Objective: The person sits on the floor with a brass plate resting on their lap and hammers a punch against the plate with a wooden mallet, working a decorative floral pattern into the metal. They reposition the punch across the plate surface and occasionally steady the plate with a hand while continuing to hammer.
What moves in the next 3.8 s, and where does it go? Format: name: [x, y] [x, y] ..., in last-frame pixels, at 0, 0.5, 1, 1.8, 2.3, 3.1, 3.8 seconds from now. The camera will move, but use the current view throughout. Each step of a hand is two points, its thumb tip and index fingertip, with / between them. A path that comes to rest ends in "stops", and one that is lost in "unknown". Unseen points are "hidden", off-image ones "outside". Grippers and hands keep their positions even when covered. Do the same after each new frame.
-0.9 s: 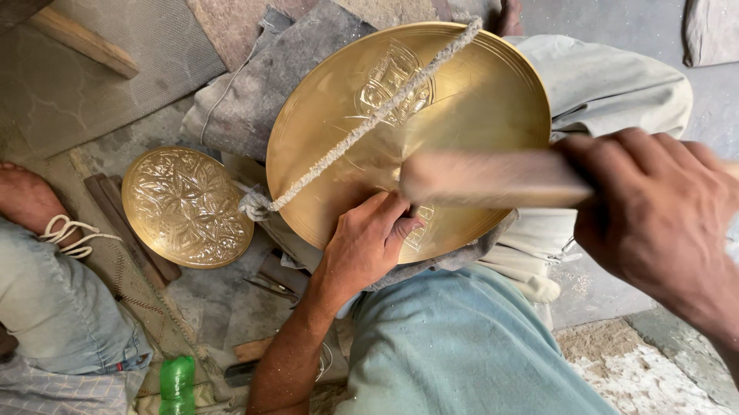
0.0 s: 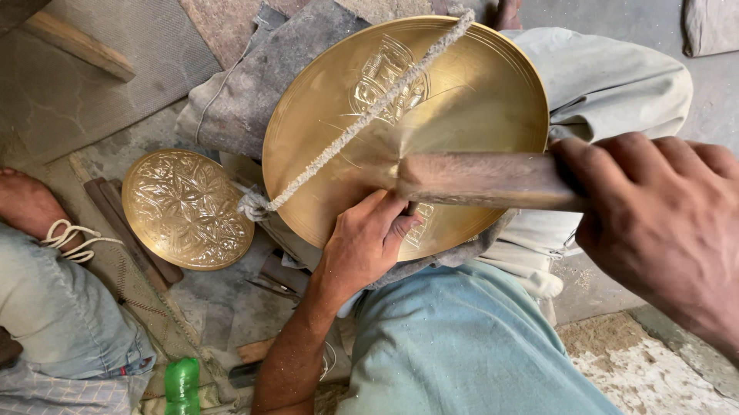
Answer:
wooden mallet: [525, 181] [526, 178] [524, 211] [576, 179] [652, 133] [562, 170] [638, 123]
metal punch: [410, 209] [413, 205] [402, 202] [385, 198] [432, 200] stops
left hand: [419, 217]/[412, 196] [419, 220]/[411, 201] [412, 220]/[409, 199] [413, 211]/[398, 189] [437, 218]/[432, 187] [434, 216]/[426, 195] [433, 218]/[430, 194]
right hand: [577, 203]/[578, 134] [578, 219]/[579, 165] [587, 221]/[573, 176] [607, 206]/[619, 153] [586, 189]/[599, 148] [585, 188]/[589, 138] [581, 184]/[587, 147]

